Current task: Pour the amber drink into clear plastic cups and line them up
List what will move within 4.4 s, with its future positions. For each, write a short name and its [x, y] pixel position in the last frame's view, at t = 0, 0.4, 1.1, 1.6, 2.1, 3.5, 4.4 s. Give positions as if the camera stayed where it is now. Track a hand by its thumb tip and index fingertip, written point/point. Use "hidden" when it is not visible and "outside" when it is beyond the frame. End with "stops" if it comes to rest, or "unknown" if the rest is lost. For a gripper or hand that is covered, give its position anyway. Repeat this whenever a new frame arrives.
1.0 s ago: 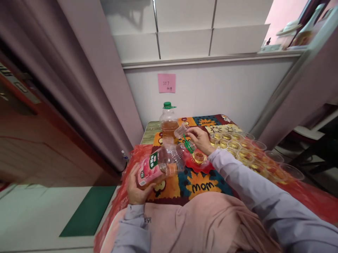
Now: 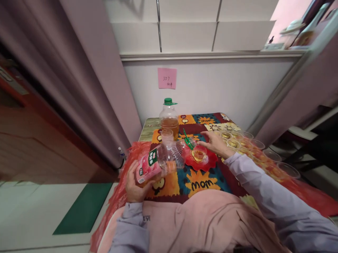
clear plastic cup: [199, 154] [198, 152] [234, 162] [239, 167] [239, 167] [240, 168] hidden
right hand: [198, 143]/[199, 135] [195, 153]/[197, 142] [228, 163]/[232, 146] [234, 169]/[239, 153] [233, 167]/[240, 154] [234, 165]/[241, 150] [172, 137]/[169, 136]

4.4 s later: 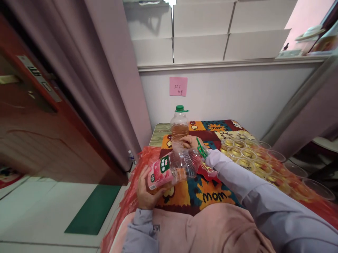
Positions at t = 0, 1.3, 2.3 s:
right hand: [183, 143]/[180, 142] [211, 161]/[215, 151] [209, 160]/[218, 148]

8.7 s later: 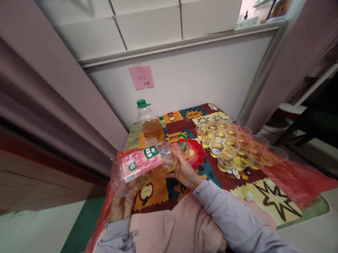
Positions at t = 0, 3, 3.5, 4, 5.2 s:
pink-labelled drink bottle: [145, 165] [146, 165] [146, 166] [148, 167] [136, 170]
right hand: [176, 150]/[166, 150] [177, 150]/[165, 151] [176, 151]/[166, 151] [170, 157]/[171, 152] [189, 148]/[187, 137]

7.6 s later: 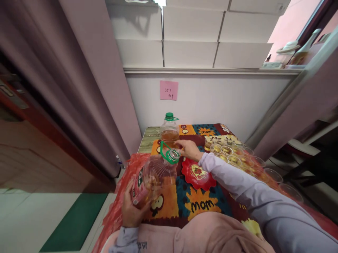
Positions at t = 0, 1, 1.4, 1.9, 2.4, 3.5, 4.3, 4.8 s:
clear plastic cup: hidden hidden hidden hidden hidden [171, 146] [206, 174] [214, 188]
right hand: [176, 149]/[175, 145] [172, 156]/[173, 156] [173, 154]/[172, 157] [173, 155]/[172, 155] [175, 153]/[173, 154] [176, 149]/[175, 149] [200, 169]/[200, 165] [200, 188]/[198, 182]

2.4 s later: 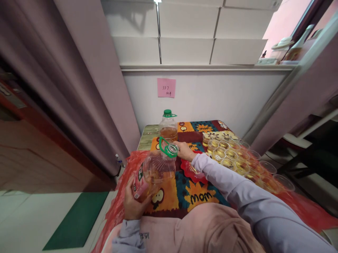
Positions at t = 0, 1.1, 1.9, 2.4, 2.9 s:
clear plastic cup: hidden [169, 141] [200, 164] [204, 171] [204, 171]
right hand: [174, 150]/[171, 150] [174, 145]/[173, 145] [199, 164]/[198, 160] [199, 182]/[196, 176] [193, 185]/[190, 185]

